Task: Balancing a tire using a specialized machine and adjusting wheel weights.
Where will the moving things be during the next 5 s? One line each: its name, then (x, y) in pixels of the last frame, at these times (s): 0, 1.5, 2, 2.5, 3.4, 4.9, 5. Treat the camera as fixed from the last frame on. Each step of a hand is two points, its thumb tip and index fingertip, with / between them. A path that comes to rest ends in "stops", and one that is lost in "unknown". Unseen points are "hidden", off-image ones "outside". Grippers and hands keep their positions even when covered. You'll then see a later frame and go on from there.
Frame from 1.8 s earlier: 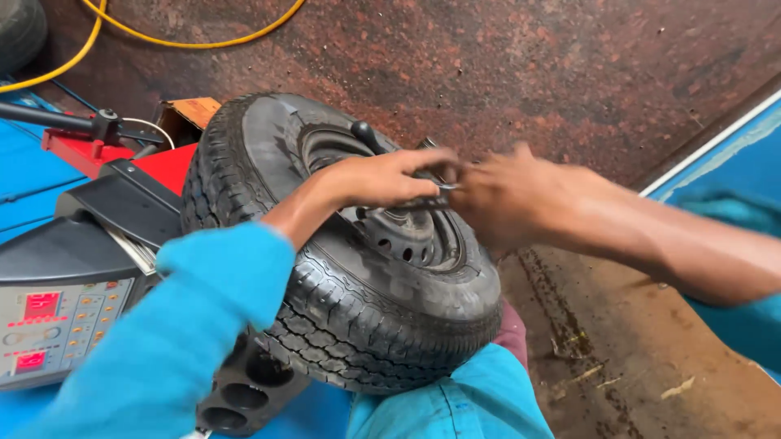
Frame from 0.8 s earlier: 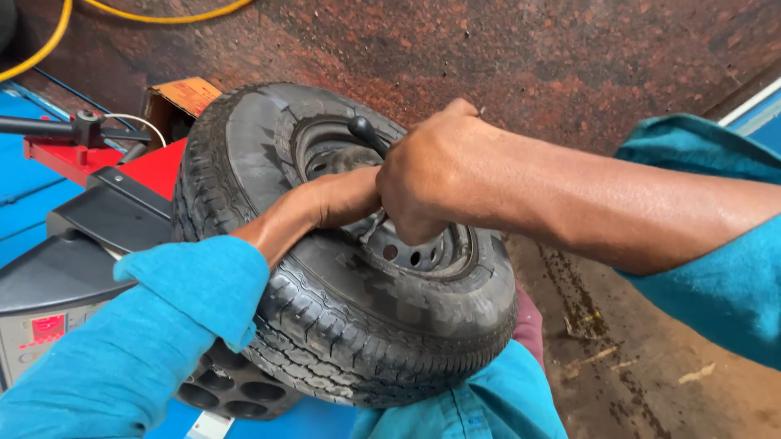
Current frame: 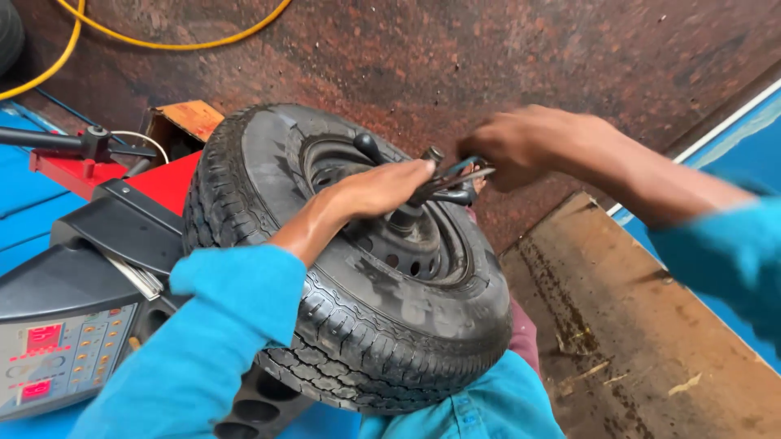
metal wheel weight hammer pliers: (454, 178) (593, 266) (724, 4) outside (491, 5) outside (486, 11)
small dark clip-on wheel weight: hidden (402, 332) hidden hidden (466, 15) stops
left hand: (427, 162)/(436, 178) (408, 328)/(407, 310) unknown
right hand: (504, 180)/(476, 165) (609, 327)/(583, 311) (713, 51)/(681, 67) outside/(711, 25) (515, 32)/outside (500, 26)/(487, 4) (507, 30)/(495, 8)

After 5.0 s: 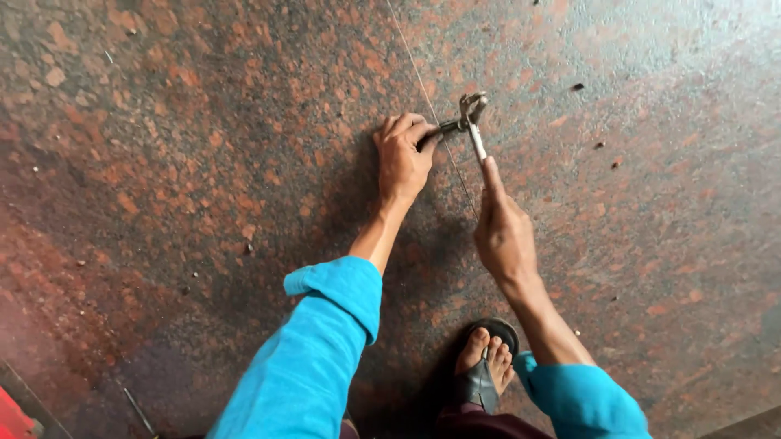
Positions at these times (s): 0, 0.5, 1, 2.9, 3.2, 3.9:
metal wheel weight hammer pliers: (478, 146) (479, 136) (488, 130) hidden hidden hidden

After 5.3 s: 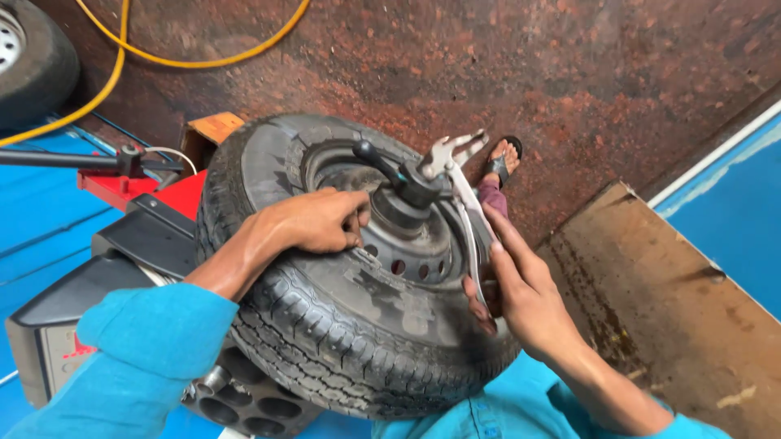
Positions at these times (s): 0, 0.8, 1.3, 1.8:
metal wheel weight hammer pliers: (466, 210) (561, 145) (427, 237) (410, 264)
left hand: (353, 239)/(357, 224) (350, 241)/(350, 221) (348, 243)/(348, 222) (342, 238)/(343, 213)
right hand: (489, 259)/(473, 223) (544, 211)/(523, 224) (475, 242)/(458, 220) (454, 272)/(430, 239)

